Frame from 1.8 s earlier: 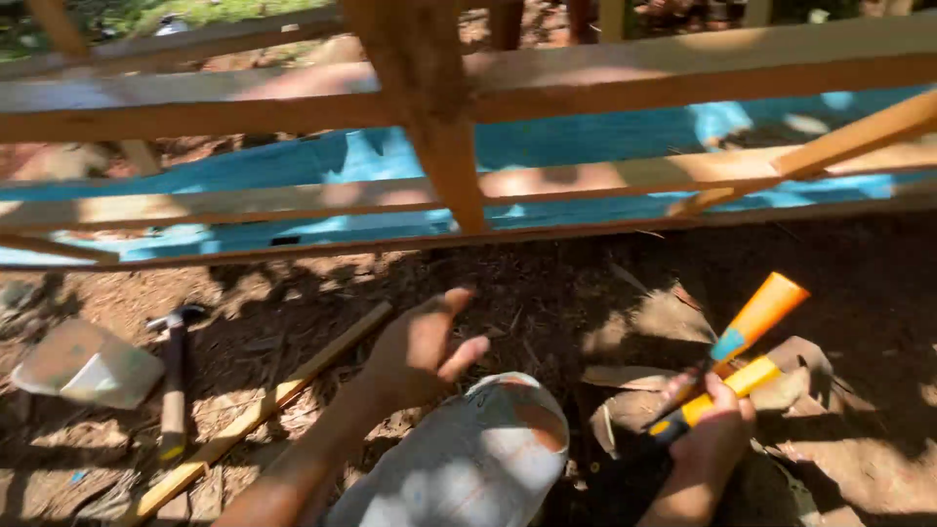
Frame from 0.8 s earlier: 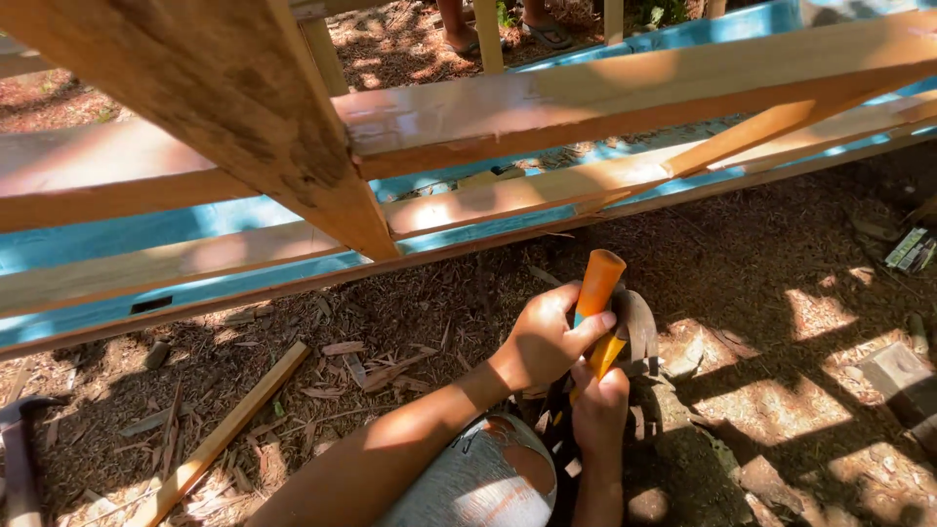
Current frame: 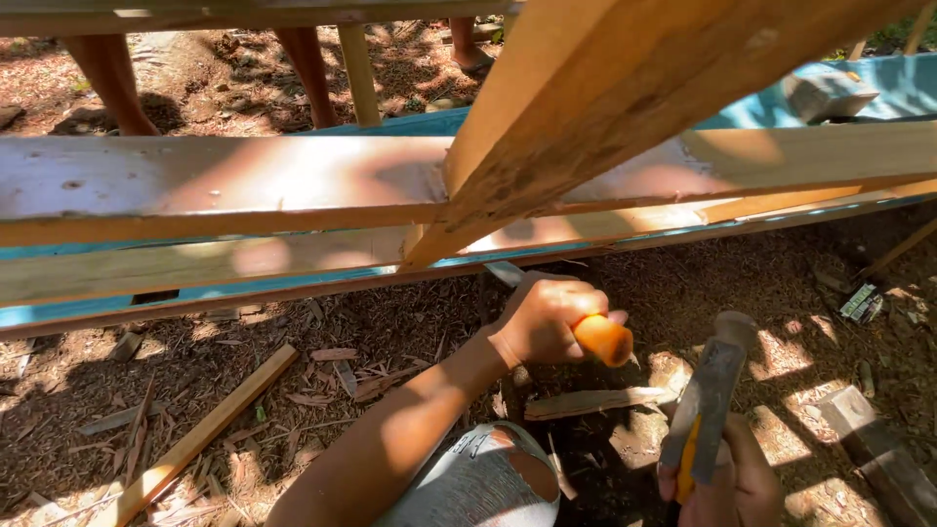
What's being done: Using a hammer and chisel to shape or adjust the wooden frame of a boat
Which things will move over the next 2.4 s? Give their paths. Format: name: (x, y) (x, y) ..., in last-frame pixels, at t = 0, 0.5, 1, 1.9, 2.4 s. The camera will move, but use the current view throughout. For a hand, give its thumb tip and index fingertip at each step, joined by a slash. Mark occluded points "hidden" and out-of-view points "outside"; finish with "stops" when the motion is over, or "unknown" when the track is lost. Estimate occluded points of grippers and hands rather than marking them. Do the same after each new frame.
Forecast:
orange-handled chisel: (564, 312) (538, 313) (536, 318) (626, 362) (637, 300)
claw hammer with yellow and black handle: (693, 446) (601, 385) (655, 434) (837, 509) (792, 447)
left hand: (620, 323)/(585, 328) (583, 318)/(565, 320) (576, 308)/(542, 322) (650, 390)/(657, 384) (688, 300)/(652, 308)
right hand: (712, 424)/(669, 411) (601, 403)/(608, 386) (630, 435)/(630, 454) (889, 497)/(816, 464) (801, 439)/(748, 430)

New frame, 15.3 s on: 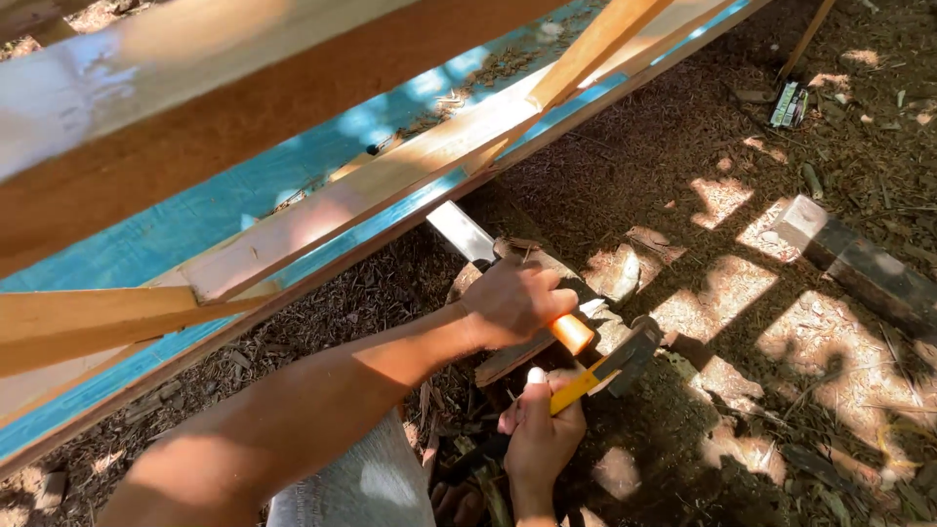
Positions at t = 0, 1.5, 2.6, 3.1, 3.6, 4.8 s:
orange-handled chisel: (512, 278) (489, 294) (547, 245) (552, 224) (553, 255) (558, 194)
claw hammer with yellow and black handle: (568, 394) (536, 414) (688, 393) (655, 366) (631, 347) (632, 341)
left hand: (557, 303)/(548, 308) (533, 322)/(527, 319) (567, 280)/(598, 255) (565, 220)/(586, 205) (570, 272)/(599, 221) (583, 217)/(595, 161)
right hand: (536, 385)/(539, 395) (504, 387)/(498, 411) (670, 376)/(626, 410) unknown

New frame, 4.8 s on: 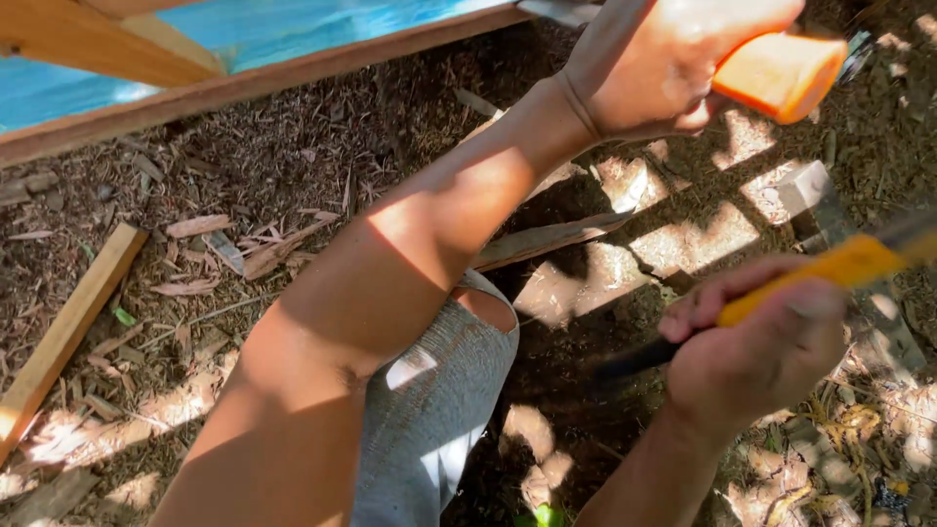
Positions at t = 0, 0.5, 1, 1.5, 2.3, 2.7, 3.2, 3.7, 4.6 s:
orange-handled chisel: (688, 51) (699, 39) (678, 6) (664, 56) (664, 38) (657, 41) (637, 60) (636, 73) (683, 35)
claw hammer with yellow and black handle: (805, 284) (805, 325) (771, 168) (802, 201) (819, 289) (734, 200) (782, 265) (749, 225) (744, 205)
left hand: (697, 98)/(785, 9) (697, 68)/(782, 4) (716, 47)/outside (704, 71)/outside (682, 66)/outside (679, 67)/outside (678, 81)/(733, 14) (690, 109)/(718, 68) (771, 39)/(741, 18)
right hand: (804, 293)/(721, 284) (871, 317)/(790, 299) (747, 190)/(699, 236) (785, 208)/(729, 255) (775, 277)/(729, 279) (739, 236)/(675, 260) (752, 255)/(694, 281) (723, 240)/(675, 291) (712, 210)/(675, 252)

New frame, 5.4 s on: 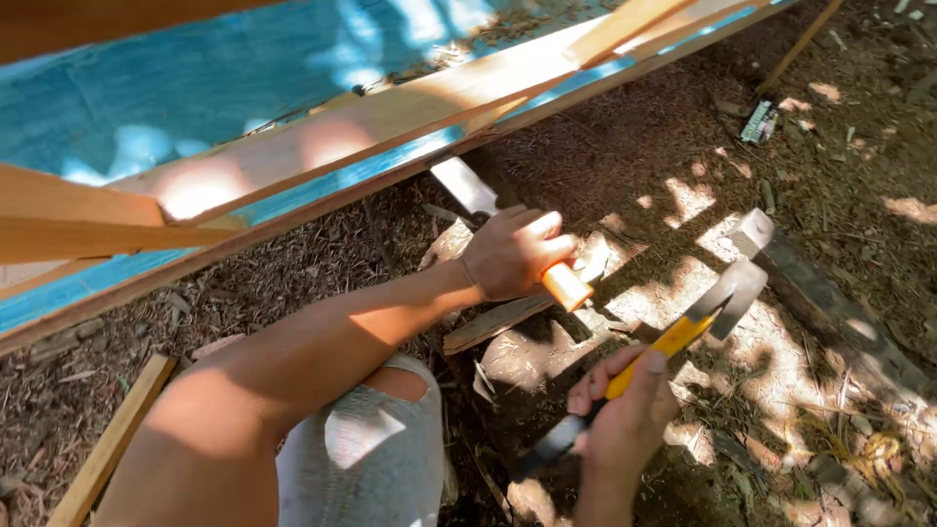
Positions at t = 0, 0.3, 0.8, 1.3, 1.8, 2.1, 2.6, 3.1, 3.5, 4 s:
orange-handled chisel: (515, 237) (510, 248) (549, 250) (542, 241) (503, 260) (495, 271) (477, 279) (468, 277) (540, 288) (571, 306)
claw hammer with yellow and black handle: (651, 359) (533, 381) (595, 373) (546, 359) (570, 395) (506, 392) (521, 425) (492, 402) (619, 395) (706, 379)
left hand: (580, 262)/(555, 254) (561, 287)/(543, 274) (590, 295)/(574, 286) (571, 270)/(565, 271) (552, 289)/(537, 284) (548, 302)/(523, 295) (510, 309)/(525, 304) (507, 313)/(510, 303) (567, 334)/(567, 334) (610, 336)/(595, 300)
right hand: (653, 359)/(608, 373) (533, 376)/(498, 397) (579, 365)/(551, 374) (544, 364)/(505, 385) (559, 380)/(524, 401) (488, 384)/(469, 406) (543, 425)/(497, 419) (475, 401)/(455, 413) (613, 385)/(579, 392) (695, 362)/(668, 369)

